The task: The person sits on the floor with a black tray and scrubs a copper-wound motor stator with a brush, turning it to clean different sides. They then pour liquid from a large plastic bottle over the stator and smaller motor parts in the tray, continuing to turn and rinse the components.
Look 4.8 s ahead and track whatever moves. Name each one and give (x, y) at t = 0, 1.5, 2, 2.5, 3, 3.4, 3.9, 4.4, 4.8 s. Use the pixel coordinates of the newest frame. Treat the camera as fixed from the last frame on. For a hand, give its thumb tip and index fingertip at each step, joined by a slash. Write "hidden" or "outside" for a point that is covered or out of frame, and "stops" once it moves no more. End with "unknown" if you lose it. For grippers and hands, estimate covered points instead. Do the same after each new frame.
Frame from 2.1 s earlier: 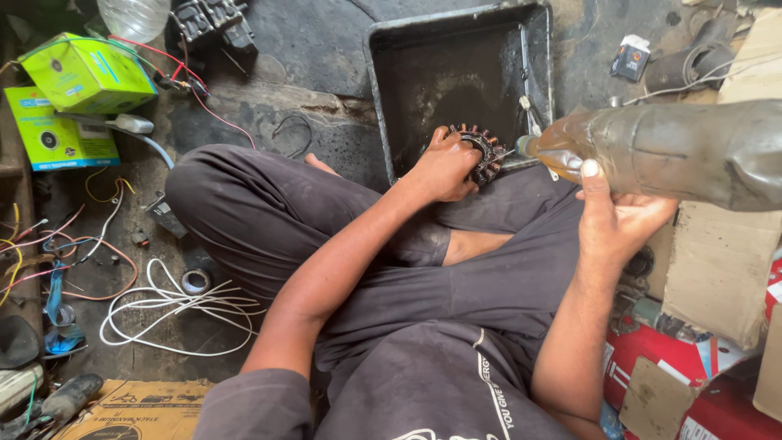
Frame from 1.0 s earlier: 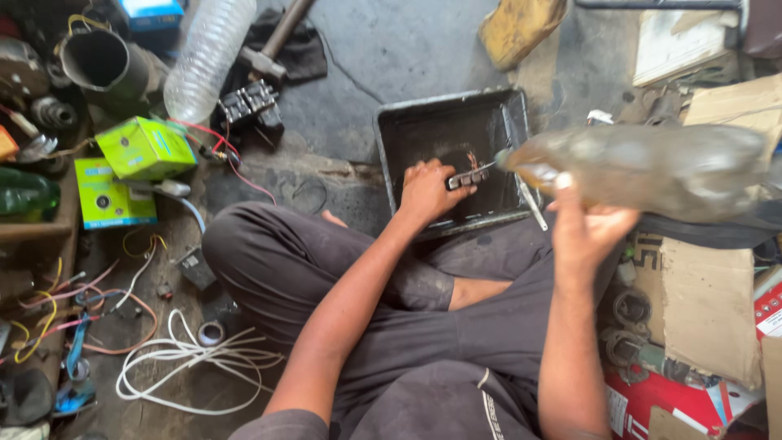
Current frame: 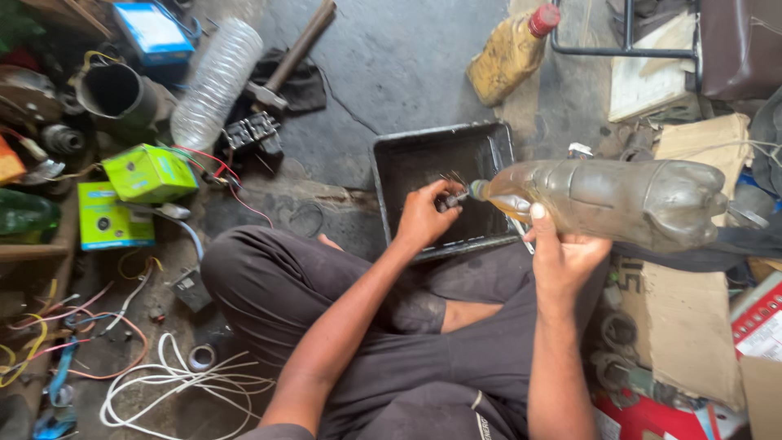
copper-wound motor stator: (451, 199) (456, 198) (462, 193) (461, 197) (460, 198) (458, 206) (450, 197) (436, 186) (434, 195)
large plastic bottle of amber liquid: (605, 202) (628, 220) (633, 208) (622, 214) (634, 217) (630, 217) (620, 211) (617, 211) (613, 214)
left hand: (459, 208)/(459, 187) (465, 210)/(449, 186) (455, 208)/(446, 184) (466, 209)/(468, 189) (471, 217)/(459, 185) (462, 219)/(467, 194) (452, 212)/(446, 188) (444, 206)/(463, 184) (447, 207)/(455, 197)
right hand: (542, 209)/(586, 189) (552, 220)/(598, 198) (566, 213)/(592, 183) (551, 211)/(574, 188) (562, 217)/(596, 195) (557, 215)/(588, 192) (549, 211)/(578, 189) (545, 208)/(576, 189) (542, 209)/(566, 190)

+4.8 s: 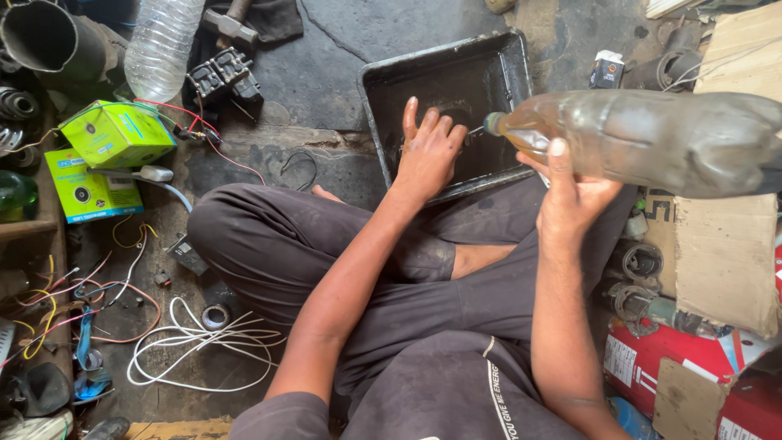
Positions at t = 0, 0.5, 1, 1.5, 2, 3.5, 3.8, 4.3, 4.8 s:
copper-wound motor stator: (437, 132) (456, 145) (462, 147) (460, 135) (460, 140) (455, 124) (449, 130) (454, 127) (464, 132)
large plastic bottle of amber liquid: (645, 139) (645, 145) (650, 144) (648, 143) (637, 139) (645, 135) (644, 138) (635, 140) (624, 132)
left hand: (453, 144)/(460, 132) (460, 161)/(453, 135) (456, 155)/(456, 126) (460, 136)/(452, 124) (449, 116)/(455, 106) (451, 133)/(450, 105) (454, 131)/(450, 112) (418, 111)/(437, 115) (431, 111)/(448, 112)
right hand: (559, 141)/(588, 114) (561, 151)/(603, 120) (563, 152)/(609, 125) (565, 146)/(622, 118) (553, 138)/(603, 110) (564, 138)/(597, 115) (563, 142)/(604, 119) (552, 139)/(609, 117) (541, 134)/(601, 112)

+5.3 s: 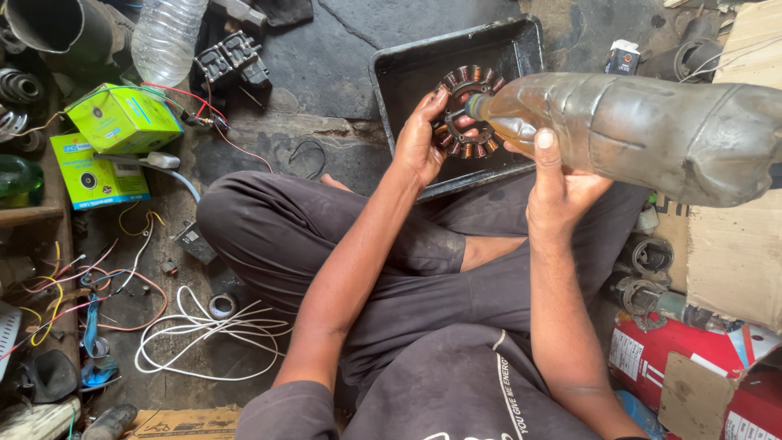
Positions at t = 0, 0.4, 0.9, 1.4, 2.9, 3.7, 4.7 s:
large plastic bottle of amber liquid: (633, 130) (639, 142) (652, 134) (657, 111) (656, 147) (646, 150) (625, 140)
left hand: (440, 91)/(453, 89) (433, 84)/(444, 79) (434, 83)/(444, 75) (445, 92)/(449, 82) (427, 85)/(437, 72) stops
right hand: (547, 133)/(591, 100) (552, 147)/(598, 118) (581, 138)/(641, 113) (585, 116)/(649, 97) (586, 149)/(642, 123) (574, 156)/(620, 124) (541, 152)/(586, 115)

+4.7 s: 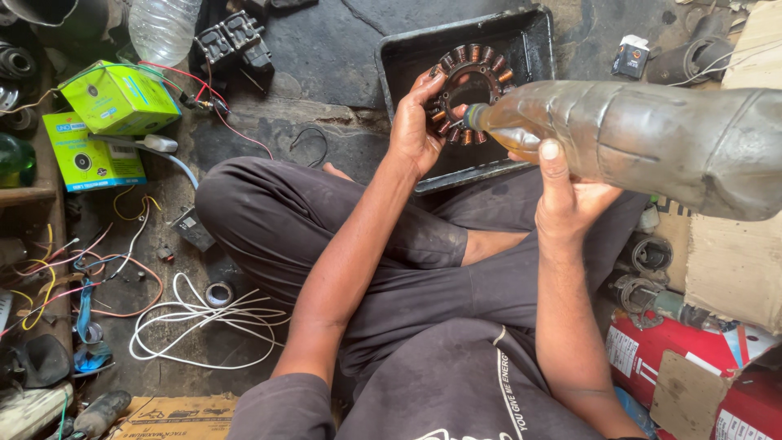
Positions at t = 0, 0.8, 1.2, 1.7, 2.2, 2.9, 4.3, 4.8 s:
copper-wound motor stator: (470, 93) (473, 96) (471, 101) (480, 112) (486, 118) (485, 120) (449, 129) (474, 123)
large plastic bottle of amber liquid: (635, 137) (625, 129) (628, 122) (632, 109) (648, 100) (656, 110) (654, 125) (650, 128)
left hand: (438, 76)/(448, 64) (441, 75)/(449, 72) (439, 72)/(456, 82) (444, 73)/(471, 85) (458, 77)/(480, 92) (468, 82)/(484, 80) (478, 131)/(464, 110) (490, 132)/(481, 114)
right hand: (549, 147)/(596, 111) (539, 137)/(587, 102) (537, 127)/(577, 91) (549, 116)/(604, 87) (573, 105)/(629, 79) (590, 113)/(659, 94) (577, 132)/(623, 109) (582, 136)/(641, 112)

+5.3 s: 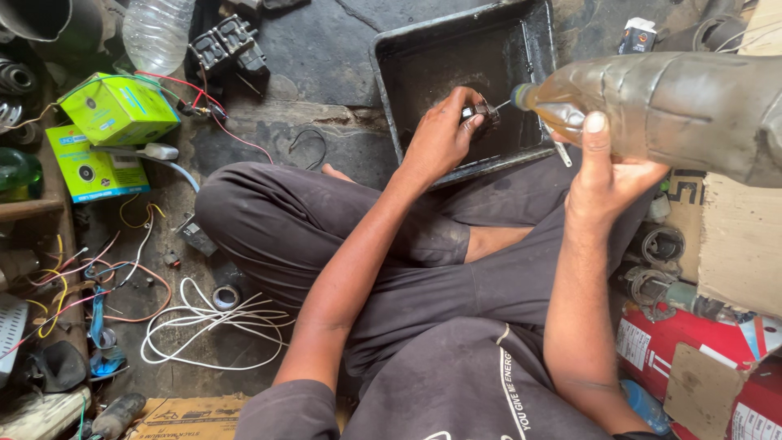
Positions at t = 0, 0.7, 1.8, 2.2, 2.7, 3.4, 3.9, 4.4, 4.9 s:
copper-wound motor stator: (477, 116) (477, 119) (484, 117) (489, 106) (494, 100) (491, 101) (479, 110) stops
large plastic bottle of amber liquid: (660, 110) (662, 106) (663, 112) (669, 113) (673, 123) (662, 124) (664, 110) (668, 111) (675, 98)
left hand: (481, 117)/(474, 101) (480, 114)/(479, 100) (504, 133)/(490, 110) (490, 126)/(474, 108) (517, 139)/(484, 132) (518, 142)/(491, 128) (497, 118)/(453, 110) (494, 112)/(463, 100) (460, 88)/(459, 91)
right hand: (595, 123)/(663, 99) (599, 124)/(662, 104) (644, 125)/(702, 101) (662, 128)/(734, 102) (691, 138)/(737, 108) (679, 140)/(717, 109) (659, 128)/(719, 100) (640, 120)/(705, 100) (634, 107)/(700, 85)

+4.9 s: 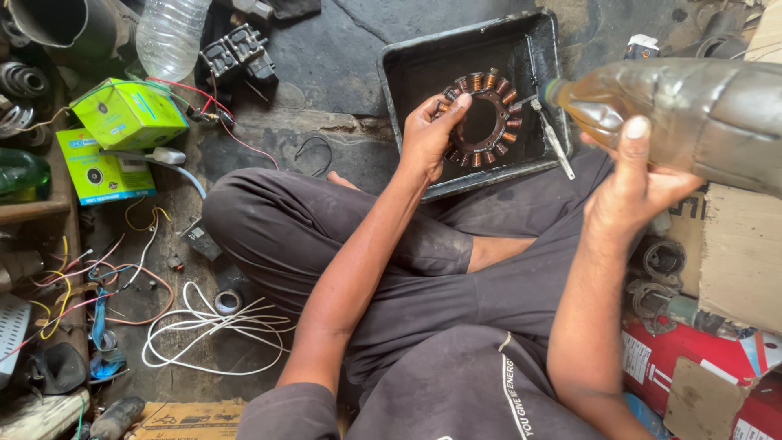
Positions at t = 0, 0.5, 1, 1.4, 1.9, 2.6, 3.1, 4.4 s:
large plastic bottle of amber liquid: (678, 115) (678, 121) (672, 122) (663, 127) (653, 140) (635, 140) (627, 137) (642, 86)
left hand: (465, 99)/(464, 102) (454, 90)/(455, 103) (451, 89)/(451, 104) (447, 85)/(449, 97) (443, 83)/(451, 95) (445, 85)/(453, 96) (448, 83)/(456, 94) (439, 87)/(461, 101)
right hand: (638, 123)/(703, 102) (633, 128)/(707, 114) (632, 131)/(707, 118) (619, 139)/(689, 116) (594, 155)/(654, 120) (565, 155)/(615, 124) (554, 153)/(596, 115) (582, 104)/(648, 69)

